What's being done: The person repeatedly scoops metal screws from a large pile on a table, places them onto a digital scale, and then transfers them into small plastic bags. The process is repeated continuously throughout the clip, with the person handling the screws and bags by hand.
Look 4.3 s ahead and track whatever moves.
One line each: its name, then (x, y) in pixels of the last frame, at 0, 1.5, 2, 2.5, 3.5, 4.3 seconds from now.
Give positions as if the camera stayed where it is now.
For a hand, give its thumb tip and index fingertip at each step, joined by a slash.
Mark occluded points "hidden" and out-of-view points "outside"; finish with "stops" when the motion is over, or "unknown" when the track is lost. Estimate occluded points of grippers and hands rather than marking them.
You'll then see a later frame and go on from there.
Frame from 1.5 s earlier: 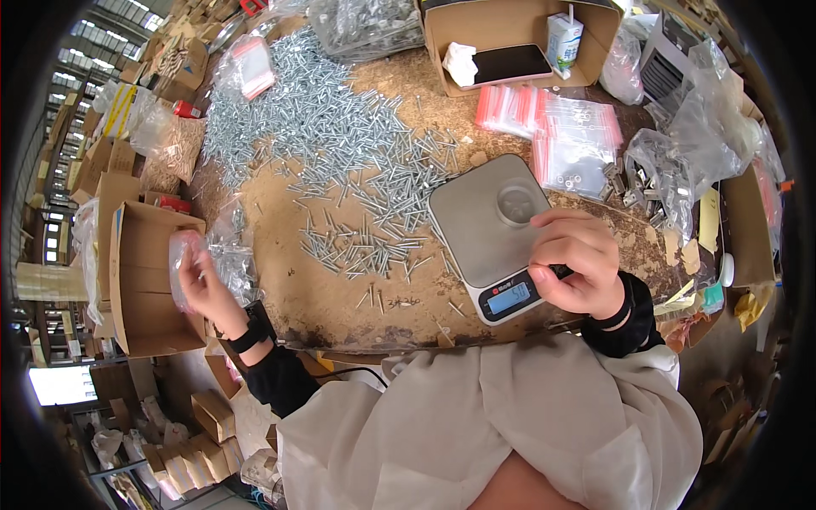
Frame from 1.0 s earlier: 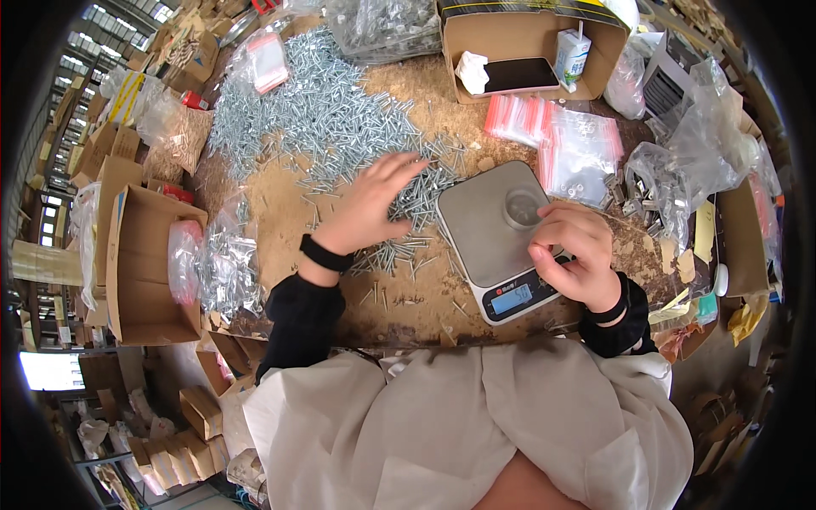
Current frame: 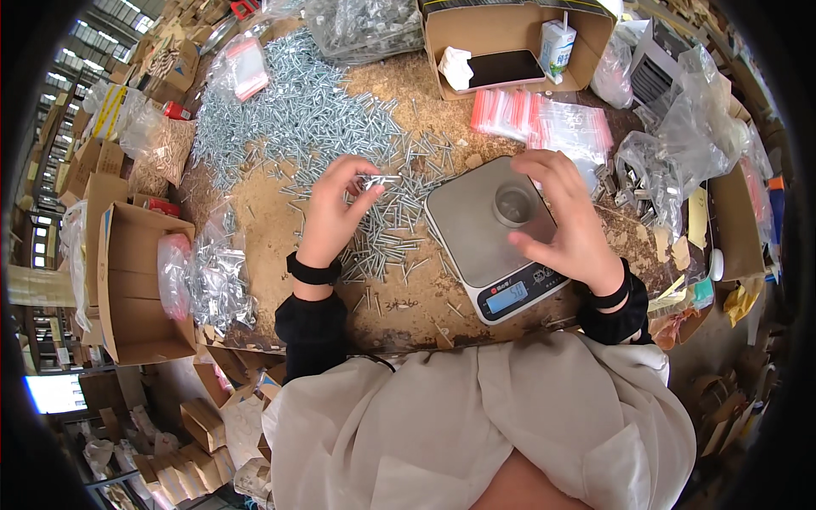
handful of silver screws: (371, 181) (494, 225) stops
small metal bracket: hidden (599, 241) (603, 242) (602, 245) (618, 199) (611, 213)
left hand: (379, 188)/(374, 172) (369, 174)/(367, 162) (371, 172)/(365, 166) (471, 208)/(473, 190) (450, 206)/(452, 196) (454, 206)/(455, 200)
right hand: (521, 224)/(519, 174) (613, 253)/(603, 226) (602, 252)/(605, 238) (600, 254)/(605, 241) (622, 207)/(620, 190) (608, 221)/(609, 210)

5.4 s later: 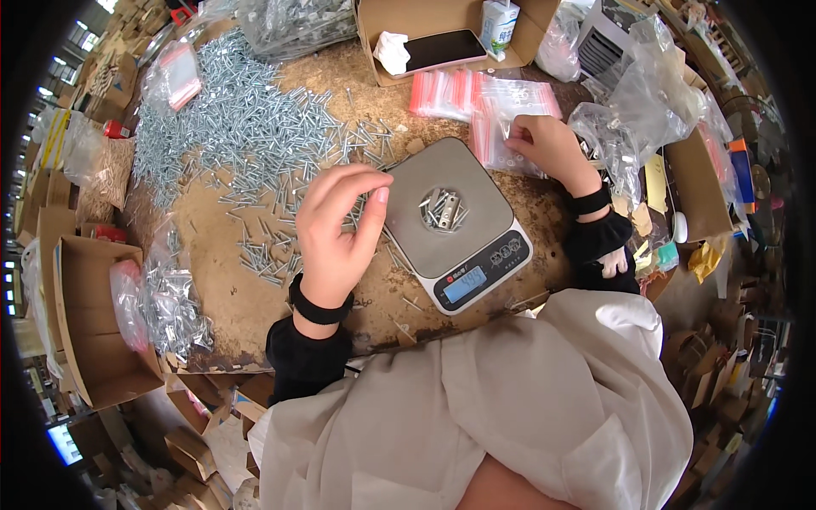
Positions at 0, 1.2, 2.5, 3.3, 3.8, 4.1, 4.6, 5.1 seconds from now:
small clear plastic cup: (444, 210) (444, 210) (444, 210) (476, 229) (466, 238) (480, 215) (454, 195) (455, 195)
handful of silver screws: (441, 210) (441, 210) (441, 210) (453, 230) (436, 249) (431, 242) (399, 251) hidden
small clear zip bag: (507, 134) (432, 266) (412, 289) (433, 240) (434, 251) (431, 242) (392, 231) (441, 265)
small metal bracket: (449, 210) hidden hidden (463, 222) hidden hidden hidden hidden
left hand: (382, 189)/(381, 182) (438, 274)/(425, 271) (438, 337)/(451, 233) (462, 265)/(455, 209) (469, 271)/(467, 216) (465, 263)/(460, 224) (402, 220)/(344, 127) (442, 283)/(474, 217)
right hand: (512, 143)/(521, 136) (451, 261)/(443, 256) (451, 300)/(452, 289) (472, 261)/(429, 163) (457, 268)/(427, 172) (479, 226)/(441, 153) (450, 224)/(438, 169) (465, 279)/(471, 270)

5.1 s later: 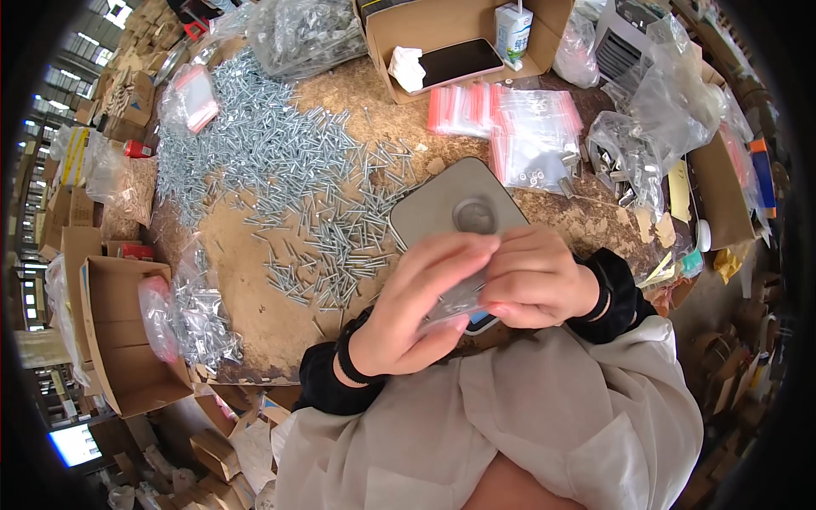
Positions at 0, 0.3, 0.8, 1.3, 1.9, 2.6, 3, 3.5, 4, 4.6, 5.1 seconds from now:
small clear zip bag: (456, 297) (478, 305) (478, 318) (449, 320) (165, 328) hidden hidden hidden hidden hidden hidden
handful of silver screws: hidden hidden hidden hidden hidden hidden hidden hidden (324, 180) (322, 171) (476, 185)
left hand: (459, 312)/(489, 252) (455, 302)/(451, 295) (465, 318)/(455, 316) (422, 308)/(417, 304) (150, 332)/(149, 320) (443, 322)/(385, 247) (416, 273)/(384, 217) (373, 210)/(336, 176) (367, 203)/(349, 186) (338, 170)/(328, 175) (496, 197)/(480, 181)
right hand: (481, 308)/(487, 299) (505, 299)/(512, 292) (472, 315)/(480, 308) (479, 315)/(495, 309) (504, 292)/(523, 285) (497, 268)/(517, 266) (488, 272)/(506, 268) (485, 268)/(503, 264) (486, 262)/(504, 255) (487, 263)/(506, 259) (495, 254)/(513, 249)

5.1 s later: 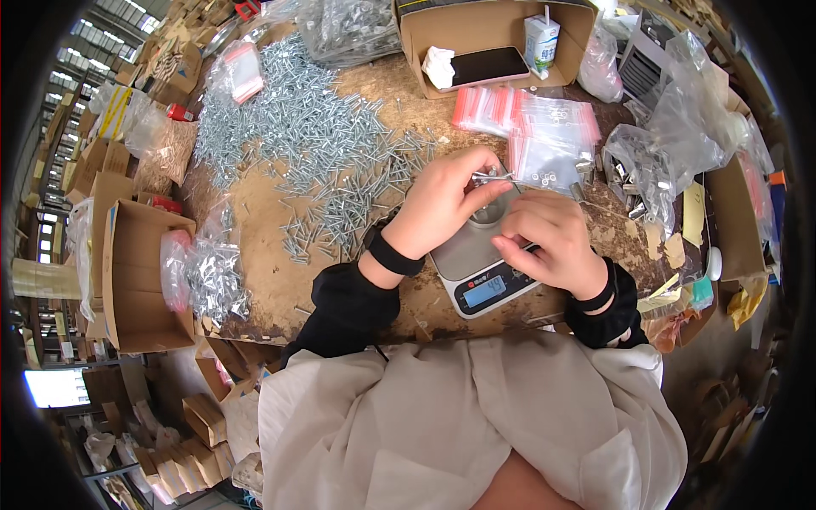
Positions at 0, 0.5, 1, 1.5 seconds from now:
handful of silver screws: (490, 177) (485, 178) (482, 203) (482, 203)
left hand: (505, 188)/(492, 172) (502, 188)/(493, 170) (470, 188)/(471, 154) (321, 169)/(321, 161)
right hand: (496, 238)/(513, 235) (498, 233)/(515, 230) (554, 175)/(565, 178) (534, 193)/(538, 187)

